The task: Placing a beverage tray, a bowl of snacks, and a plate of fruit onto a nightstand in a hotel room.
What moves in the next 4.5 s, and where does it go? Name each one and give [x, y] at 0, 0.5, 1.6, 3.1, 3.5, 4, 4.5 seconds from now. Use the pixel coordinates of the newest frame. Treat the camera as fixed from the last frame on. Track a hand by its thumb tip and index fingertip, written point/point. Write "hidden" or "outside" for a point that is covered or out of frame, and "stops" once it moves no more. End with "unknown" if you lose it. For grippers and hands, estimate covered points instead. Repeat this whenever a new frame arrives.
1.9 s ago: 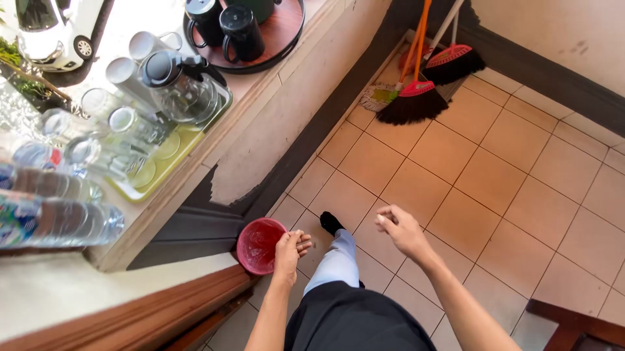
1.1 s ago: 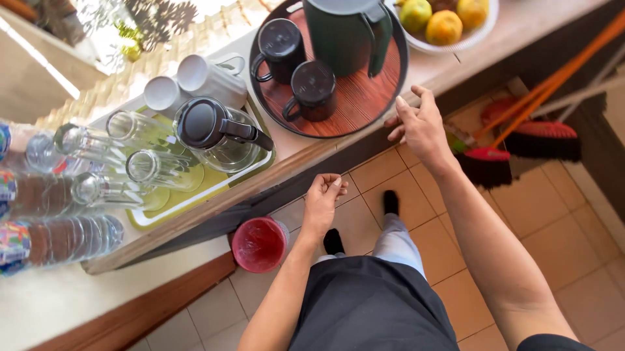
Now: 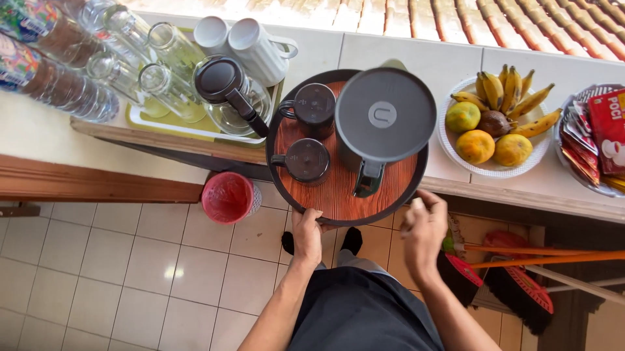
round wood-pattern tray with black rim: [347, 148] [328, 185] [333, 142] [101, 160] outside outside outside
dark green lidded jug: [382, 122] [362, 197] [372, 172] [139, 168] [64, 169] [1, 152] outside
black mug: [315, 107] [312, 137] [334, 97] [57, 134] outside outside outside
black mug: [307, 161] [280, 179] [293, 110] [21, 160] outside outside outside
left hand: [317, 209]/[316, 193] [272, 227]/[275, 215] [268, 153]/[274, 148] [77, 215]/[82, 217] outside outside outside
right hand: [410, 201]/[413, 193] [416, 176]/[394, 173] [391, 101]/[378, 98] [123, 105]/[123, 106] [2, 99]/[12, 114] outside outside

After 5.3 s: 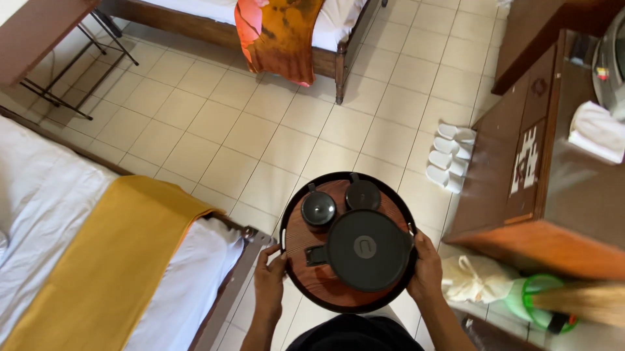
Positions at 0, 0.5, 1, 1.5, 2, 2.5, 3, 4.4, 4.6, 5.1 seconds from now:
round wood-pattern tray with black rim: [349, 242] [321, 124] [272, 52] [228, 17] [172, 0] outside outside [20, 35] stops
dark green lidded jug: [365, 249] [335, 106] [272, 24] outside outside outside outside [5, 15] [10, 20] [9, 22]
black mug: [362, 197] [329, 87] [277, 21] outside outside outside outside [19, 27] [23, 30] [24, 30]
black mug: [318, 210] [293, 101] [247, 35] [201, 7] outside outside outside [9, 38] stops
left hand: [284, 254]/[284, 247] [265, 131]/[266, 137] [225, 57]/[223, 65] [188, 24]/[187, 31] [141, 17]/[140, 21] [71, 15]/[71, 18] [21, 3]/[19, 7] outside stops
right hand: [422, 232]/[408, 227] [379, 112]/[370, 108] [318, 37]/[313, 38] outside outside outside outside [38, 20]/[37, 20] [42, 25]/[41, 25] [40, 25]/[38, 25]

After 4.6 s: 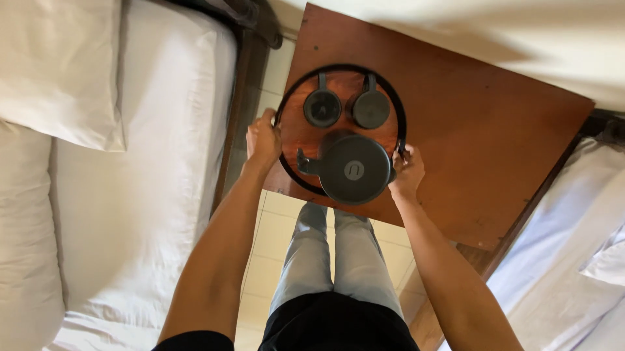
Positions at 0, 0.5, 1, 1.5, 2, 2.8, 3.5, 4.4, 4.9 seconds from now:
round wood-pattern tray with black rim: [341, 131] [342, 117] [346, 109] [347, 117] [332, 115] stops
dark green lidded jug: [353, 168] [349, 157] [367, 142] [376, 136] [398, 134] [378, 131] stops
black mug: [370, 109] [371, 103] [354, 84] [331, 100] [322, 109] [322, 109] [313, 93] [311, 73] [311, 73]
black mug: [322, 108] [322, 101] [312, 112] [316, 143] [312, 152] [312, 152] [312, 148] [310, 148] [305, 143]
left hand: [279, 124]/[275, 115] [282, 112]/[278, 106] [296, 144]/[279, 134] [328, 179]/[321, 180] [362, 159]/[338, 143] [330, 165]/[302, 143] [319, 165]/[299, 126] [324, 166]/[290, 124] [335, 154]/[315, 131]
right hand: [397, 152]/[398, 146] [396, 143]/[397, 138] [409, 93]/[407, 86] [400, 69]/[395, 58] [414, 159]/[400, 141] [406, 185]/[412, 177] [305, 114]/[302, 66] [295, 104]/[308, 69] [396, 137]/[429, 120]

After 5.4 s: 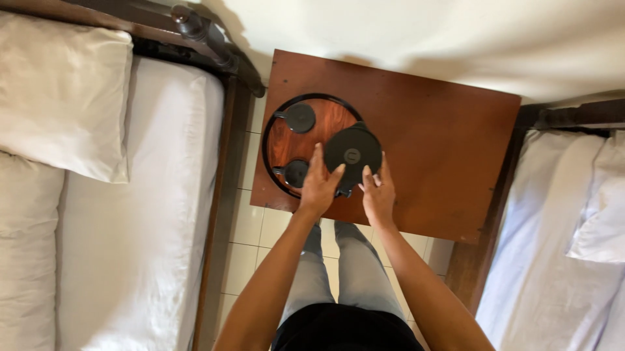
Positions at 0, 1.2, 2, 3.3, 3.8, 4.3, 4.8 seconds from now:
dark green lidded jug: [352, 155] [316, 183] hidden hidden hidden hidden hidden
left hand: [341, 165]/[318, 143] outside outside outside outside outside outside
right hand: [366, 169]/[381, 152] [302, 290]/[299, 273] outside outside outside outside outside

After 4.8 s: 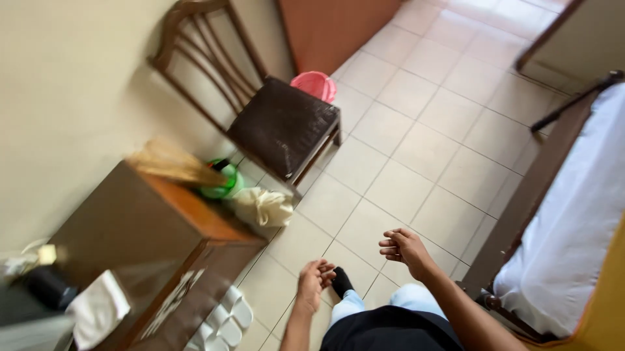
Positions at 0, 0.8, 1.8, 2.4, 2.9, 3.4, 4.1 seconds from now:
left hand: [319, 259]/[325, 261] [406, 126]/[413, 131] outside outside outside outside outside
right hand: [391, 232]/[384, 235] [504, 134]/[492, 138] outside outside outside outside outside

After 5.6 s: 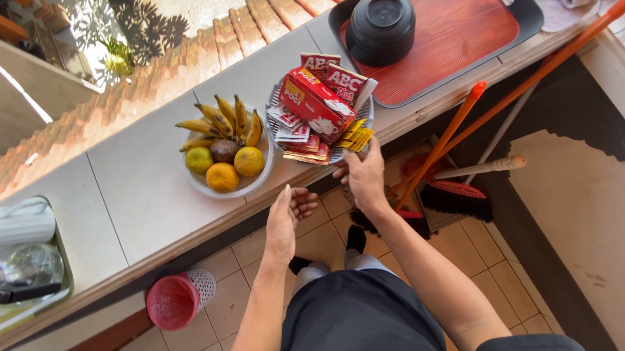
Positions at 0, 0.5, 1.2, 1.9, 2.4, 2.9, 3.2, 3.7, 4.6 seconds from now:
basket of tea and coffee packets: [320, 112] [320, 147] [215, 177] outside outside outside outside outside outside
left hand: [288, 190]/[305, 195] [249, 176]/[284, 172] [173, 227]/[200, 199] outside outside outside outside outside outside
right hand: [347, 150]/[355, 136] [370, 167]/[361, 154] [301, 172]/[288, 164] [123, 292]/[116, 295] outside outside outside outside outside

